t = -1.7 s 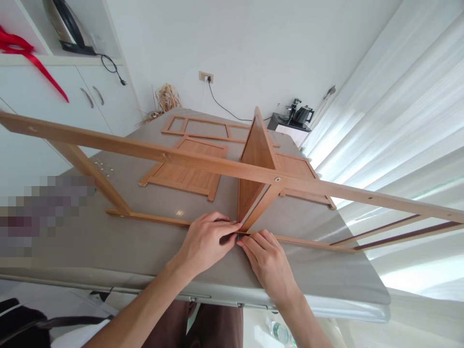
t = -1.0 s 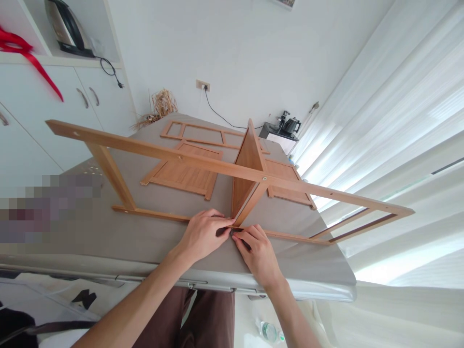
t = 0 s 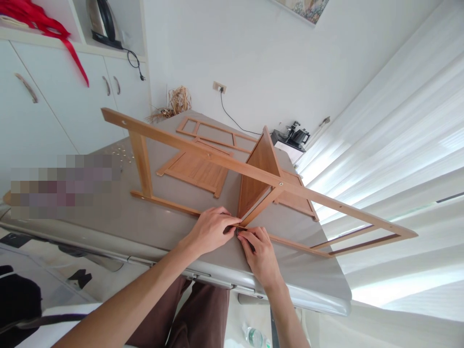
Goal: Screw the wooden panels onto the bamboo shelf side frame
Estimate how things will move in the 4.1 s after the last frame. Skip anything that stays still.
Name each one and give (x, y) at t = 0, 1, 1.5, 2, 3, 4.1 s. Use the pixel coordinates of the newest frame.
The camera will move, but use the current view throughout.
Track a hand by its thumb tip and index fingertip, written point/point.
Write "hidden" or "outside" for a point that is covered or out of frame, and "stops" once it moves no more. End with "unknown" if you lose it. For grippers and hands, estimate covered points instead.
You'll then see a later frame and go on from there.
left hand: (233, 226)/(241, 221) (232, 226)/(235, 225) (233, 225)/(238, 224) (233, 226)/(239, 224) (232, 226)/(238, 224) (297, 257)/(287, 263)
right hand: (244, 238)/(238, 237) (243, 238)/(238, 237) (243, 239)/(236, 237) (244, 240)/(237, 236) (243, 237)/(238, 236) (316, 262)/(309, 257)

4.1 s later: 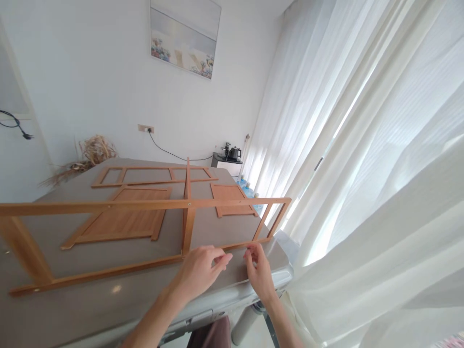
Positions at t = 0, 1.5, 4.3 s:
left hand: (227, 255)/(225, 265) (237, 223)/(235, 218) unknown
right hand: (249, 251)/(247, 249) (288, 221)/(284, 223) (250, 192)/(256, 198)

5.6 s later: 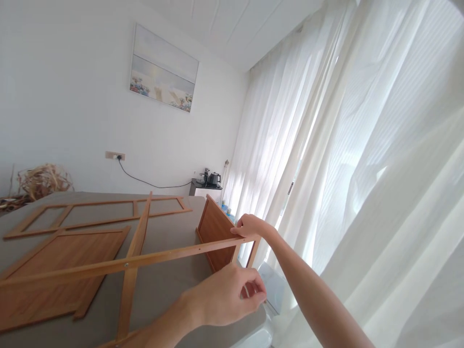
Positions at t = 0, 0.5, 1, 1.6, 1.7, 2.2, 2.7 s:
slatted bamboo shelf panel: (217, 235) (213, 227) (220, 231) (220, 225) (220, 223) (219, 229) (220, 242)
left hand: (264, 290)/(261, 298) (245, 247)/(242, 255) (243, 254)/(237, 261) (247, 243)/(240, 254) (248, 242)/(240, 253) (240, 243)/(245, 236) (235, 234)/(242, 240)
right hand: (233, 233)/(239, 233) (241, 233)/(250, 241) (239, 232)/(250, 241) (242, 256)/(238, 257) (241, 253)/(237, 256) (247, 249)/(246, 261) (246, 246)/(248, 259)

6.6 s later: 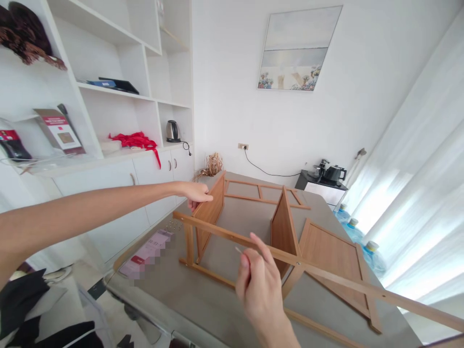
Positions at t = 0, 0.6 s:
small silver screw: (238, 249) (248, 222)
left hand: (215, 203)/(205, 208) (204, 212)/(212, 205)
right hand: (242, 261)/(235, 268) (250, 231)/(252, 236)

